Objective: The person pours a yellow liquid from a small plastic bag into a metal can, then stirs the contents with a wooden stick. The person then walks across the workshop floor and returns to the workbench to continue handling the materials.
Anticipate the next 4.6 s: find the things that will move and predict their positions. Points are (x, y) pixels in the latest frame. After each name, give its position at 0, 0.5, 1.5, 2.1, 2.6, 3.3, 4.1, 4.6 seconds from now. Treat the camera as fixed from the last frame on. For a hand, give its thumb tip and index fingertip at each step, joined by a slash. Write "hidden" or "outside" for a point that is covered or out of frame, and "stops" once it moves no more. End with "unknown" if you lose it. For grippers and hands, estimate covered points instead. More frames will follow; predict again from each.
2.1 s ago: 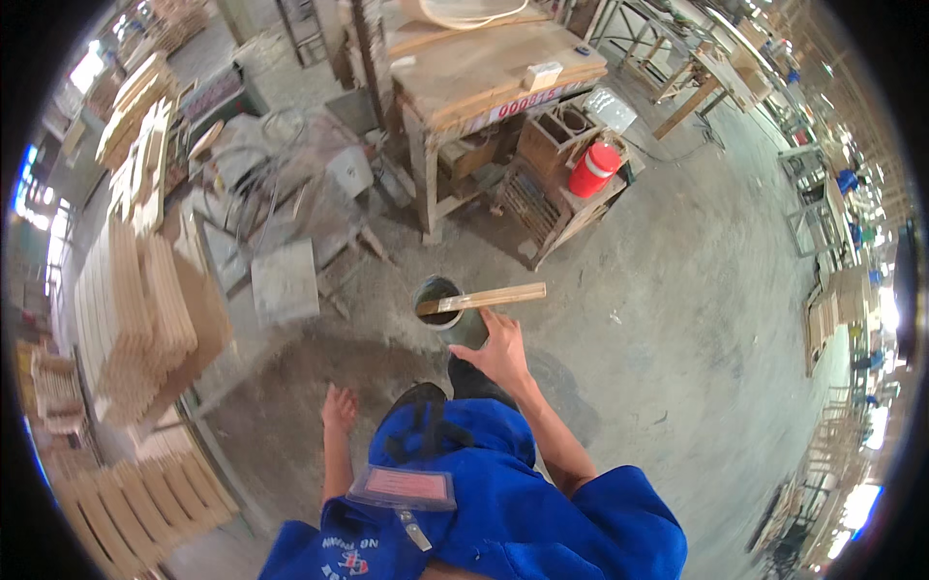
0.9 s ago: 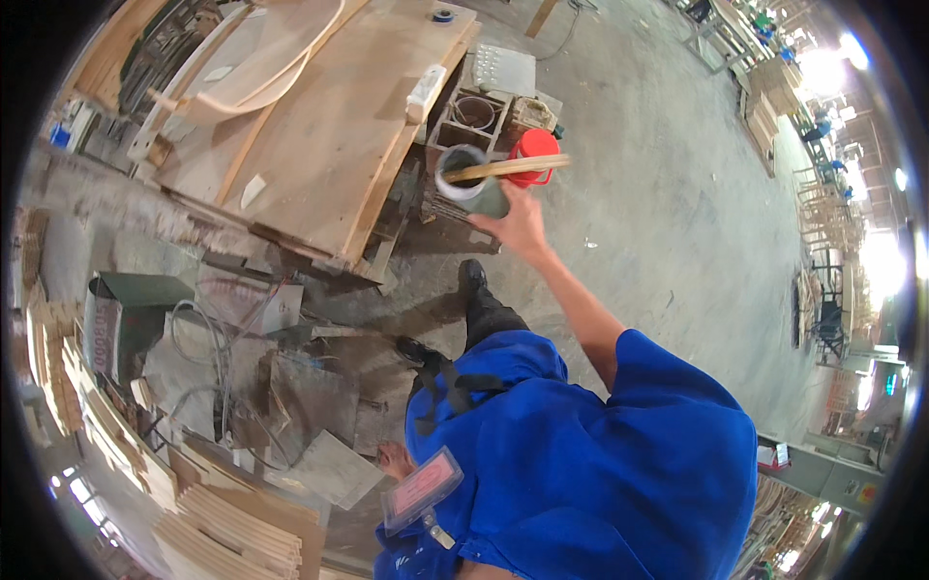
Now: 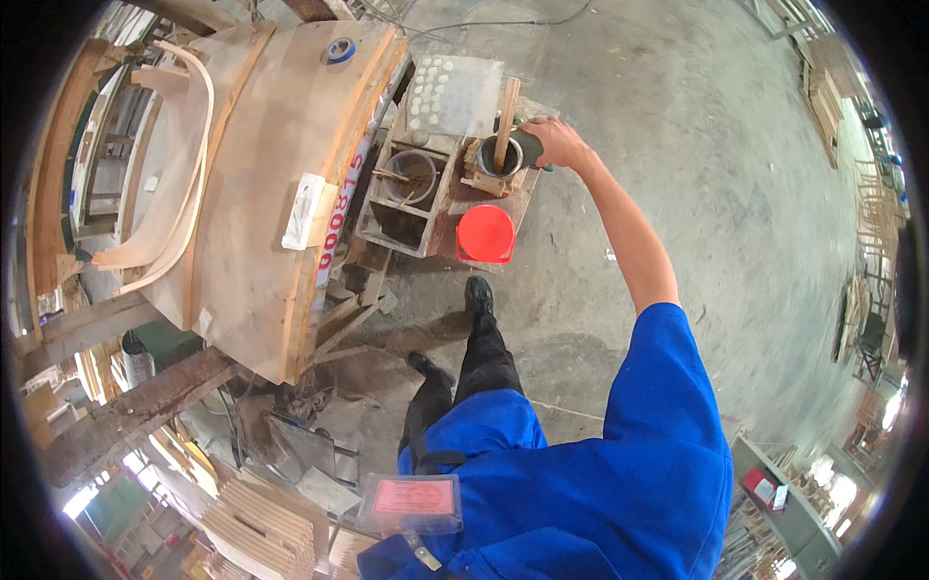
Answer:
wooden stirring stick: (507, 123) (479, 131) (460, 166) (464, 170) (478, 131) (444, 135) (431, 151) (434, 149)
left hand: (375, 462)/(374, 459) (386, 464)/(386, 461) (405, 473)/(406, 471) (412, 476)/(412, 475) (417, 472)/(420, 471) (418, 471)/(421, 469) unknown
right hand: (543, 161)/(520, 129) (529, 136)/(497, 120) (517, 130)/(499, 102) (442, 184)/(439, 176) (453, 123)/(472, 114) (441, 111)/(449, 104) (423, 145)/(424, 140) (432, 143)/(435, 133)

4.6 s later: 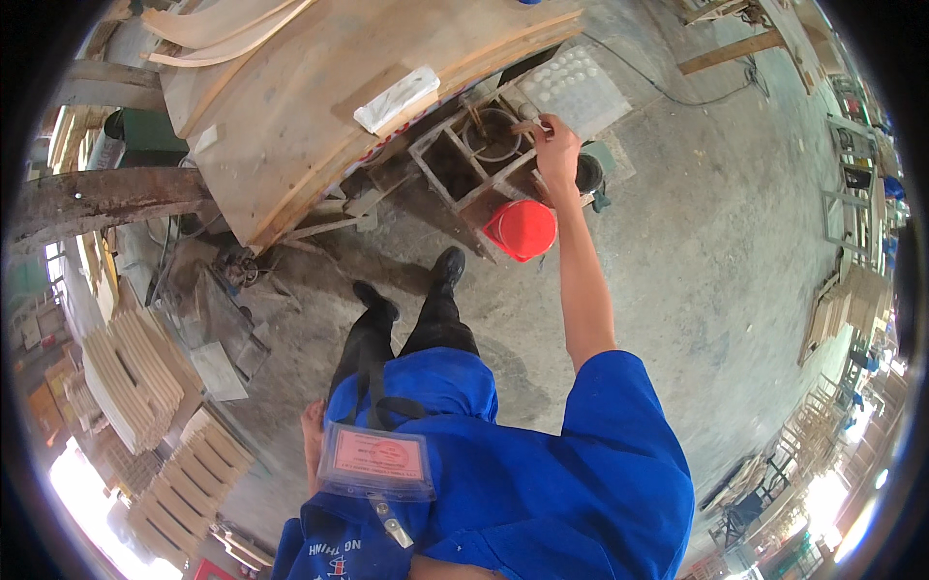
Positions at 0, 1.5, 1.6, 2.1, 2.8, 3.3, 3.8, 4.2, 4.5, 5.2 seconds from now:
left hand: (324, 403)/(326, 403) (314, 255)/(316, 245) (338, 275)/(340, 267) (468, 441)/(465, 433) (459, 547)/(461, 542) (435, 569)/(438, 566) (404, 579)/(407, 576) outside (338, 575)/(340, 573) (250, 565)/(252, 563)
right hand: (537, 124)/(544, 118) (452, 447)/(450, 448) (445, 463)/(442, 461) (374, 546)/(369, 539) (370, 532)/(368, 525) (363, 554)/(363, 551) (341, 562)/(344, 559) (324, 559)/(325, 558) (282, 558)/(283, 556) (247, 534)/(250, 534)

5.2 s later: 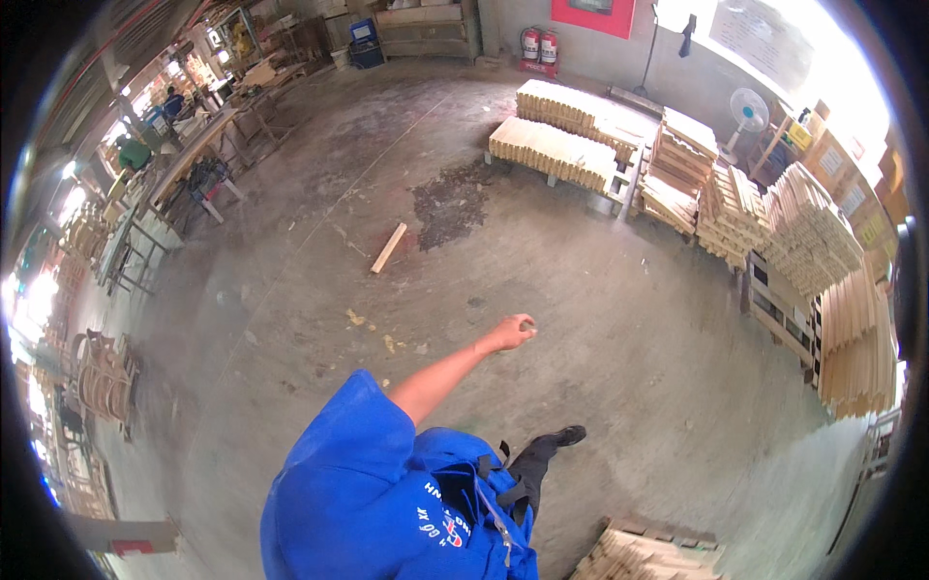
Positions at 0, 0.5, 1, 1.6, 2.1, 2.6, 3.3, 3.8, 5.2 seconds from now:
small clear plastic bag with yellow liquid: (527, 326) hidden hidden hidden hidden hidden outside hidden hidden
left hand: (535, 335)/(531, 326) (578, 363)/(566, 365) (703, 260)/(696, 260) (771, 336)/(765, 334) (818, 409)/(814, 408) (818, 507)/(817, 503) outside unknown
right hand: (532, 541)/(520, 545) (732, 415)/(714, 427) (700, 428)/(687, 435) (745, 446)/(737, 449) (783, 498)/(779, 497) (767, 535)/(763, 532) unknown

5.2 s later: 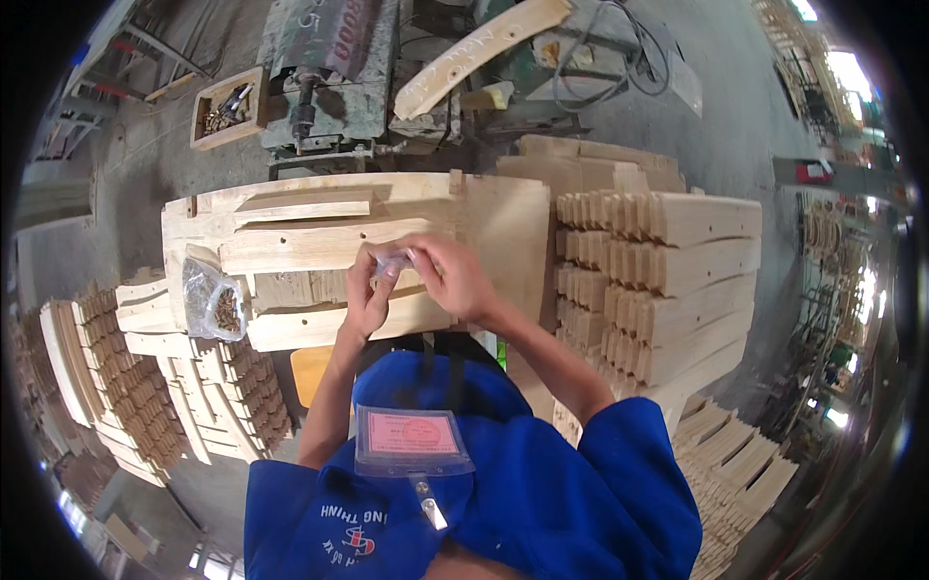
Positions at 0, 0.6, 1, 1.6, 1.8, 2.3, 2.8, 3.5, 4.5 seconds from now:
small clear plastic bag with yellow liquid: (390, 264) (504, 268) (507, 263) (466, 280) (460, 285) (455, 302) (458, 316) (478, 334) (492, 348)
left hand: (396, 265)/(395, 261) (509, 247)/(510, 246) (502, 253)/(498, 243) (459, 256)/(457, 252) (451, 265)/(452, 257) (446, 287)/(448, 289) (458, 290)/(452, 296) (478, 308)/(479, 324) (476, 318)/(480, 323)
right hand: (413, 263)/(404, 248) (541, 257)/(552, 234) (581, 270)/(601, 246) (517, 294)/(519, 267) (508, 294)/(515, 272) (521, 300)/(519, 283) (547, 322)/(542, 306) (554, 337)/(559, 323) (542, 369)/(560, 343)

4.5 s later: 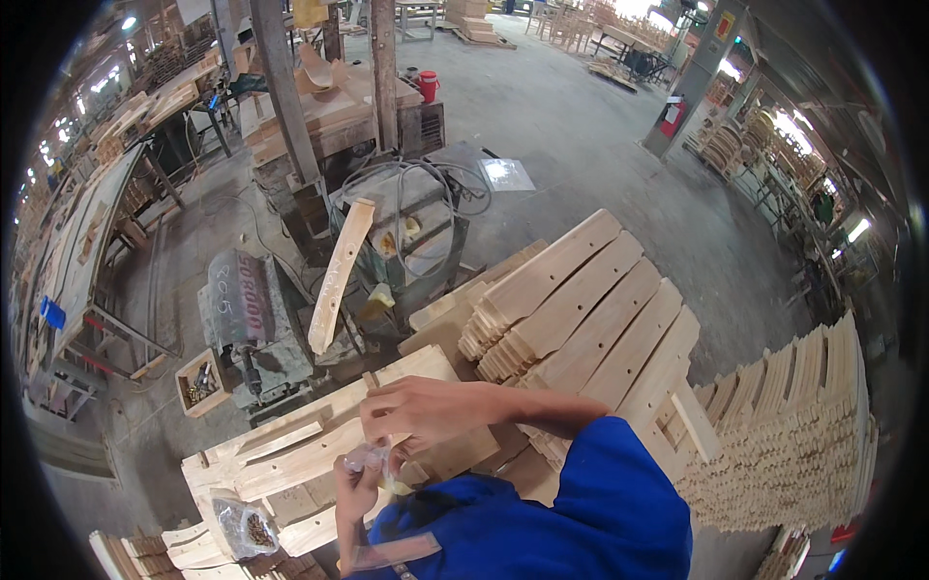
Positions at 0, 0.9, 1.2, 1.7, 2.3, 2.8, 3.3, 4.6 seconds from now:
small clear plastic bag with yellow liquid: (377, 465) (358, 483) (346, 476) hidden hidden hidden hidden (393, 479)
left hand: (375, 456)/(387, 459) (381, 513)/(382, 479) (391, 484)/(370, 468) (387, 478)/(384, 457) (341, 457)/(352, 444) (382, 489)/(389, 497) (384, 496)/(379, 495) (394, 501)/(385, 499)
right hand: (397, 461)/(386, 439) (373, 472)/(361, 466) (376, 454)/(349, 455) (380, 477)/(354, 467) (360, 467)/(345, 437) (389, 503)/(380, 459) (403, 488)/(403, 466) (405, 480)/(403, 465)

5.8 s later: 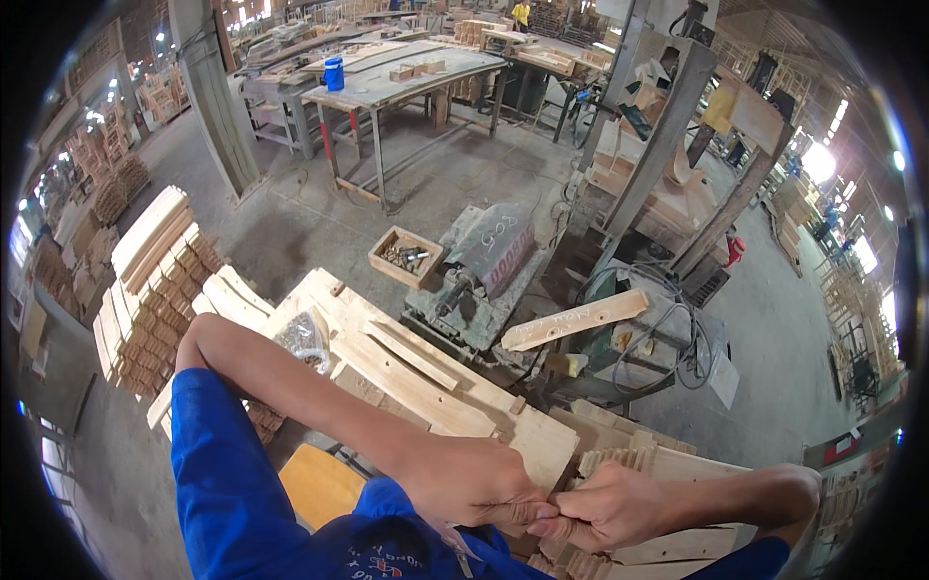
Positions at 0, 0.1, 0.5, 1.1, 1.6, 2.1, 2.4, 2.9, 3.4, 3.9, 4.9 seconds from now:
small clear plastic bag with yellow liquid: hidden hidden (545, 435) (553, 397) (549, 413) (522, 477) (512, 545) (488, 523) (503, 555) (508, 503) (518, 545)
left hand: (541, 520)/(518, 523) (544, 514)/(522, 517) (546, 451)/(546, 450) (536, 401)/(538, 400) (541, 418)/(531, 405) (507, 486)/(518, 477) (471, 545)/(479, 541) (473, 534)/(465, 523) (470, 553)/(464, 535) (485, 508)/(477, 499) (481, 552)/(477, 533)
right hand: (535, 539)/(583, 524) (540, 535)/(580, 521) (592, 446)/(590, 428) (565, 404)/(563, 404) (562, 431)/(570, 422) (536, 489)/(555, 490) (523, 556)/(535, 558) (513, 552)/(537, 503) (518, 564)/(537, 554) (532, 507)/(535, 491) (510, 565)/(550, 549)

